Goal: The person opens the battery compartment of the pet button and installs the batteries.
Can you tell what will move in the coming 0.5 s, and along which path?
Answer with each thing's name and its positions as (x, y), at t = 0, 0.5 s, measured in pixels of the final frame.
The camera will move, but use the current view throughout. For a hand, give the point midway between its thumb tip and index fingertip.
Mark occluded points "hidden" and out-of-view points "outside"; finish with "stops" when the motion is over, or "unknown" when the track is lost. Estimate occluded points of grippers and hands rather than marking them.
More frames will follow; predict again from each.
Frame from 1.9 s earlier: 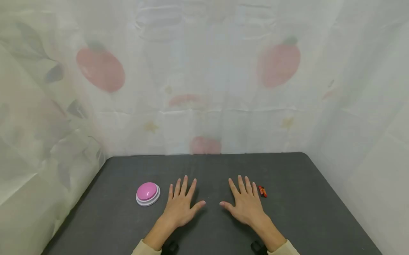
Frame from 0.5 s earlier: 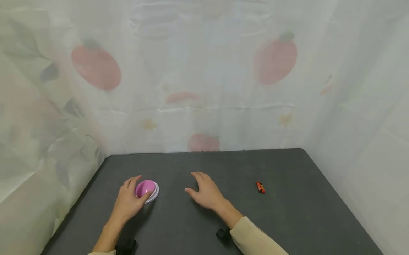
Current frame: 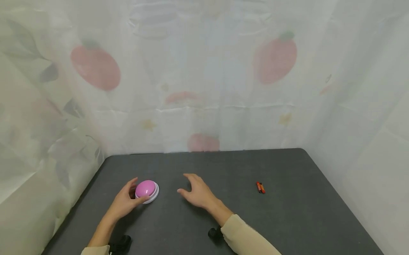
right hand: (176, 182) (167, 186)

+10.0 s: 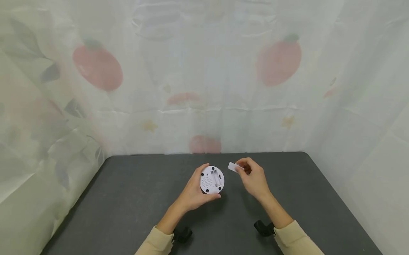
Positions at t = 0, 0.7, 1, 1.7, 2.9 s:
white battery cover: (235, 167) (235, 173) (236, 178) stops
right hand: (232, 167) (232, 172) (231, 176) (233, 178) (254, 186)

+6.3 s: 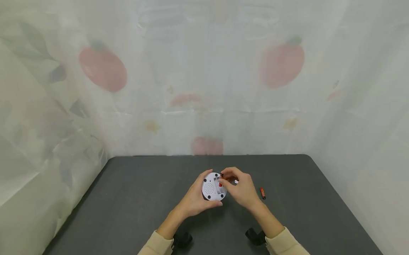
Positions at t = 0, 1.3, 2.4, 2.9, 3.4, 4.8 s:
right hand: (216, 179) (212, 177) (219, 181) (233, 186) (246, 189) (252, 197)

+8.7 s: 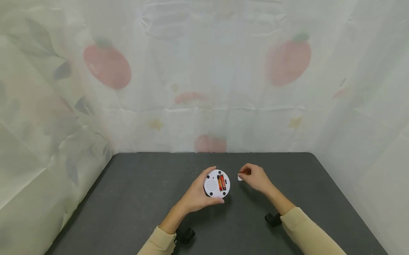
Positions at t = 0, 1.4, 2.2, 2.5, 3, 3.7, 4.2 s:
white battery cover: (242, 178) (241, 179) (237, 183) (236, 182) (232, 179) (222, 182) (220, 181)
right hand: (235, 175) (238, 179) (234, 182) (233, 181) (230, 178) (220, 182) (218, 181)

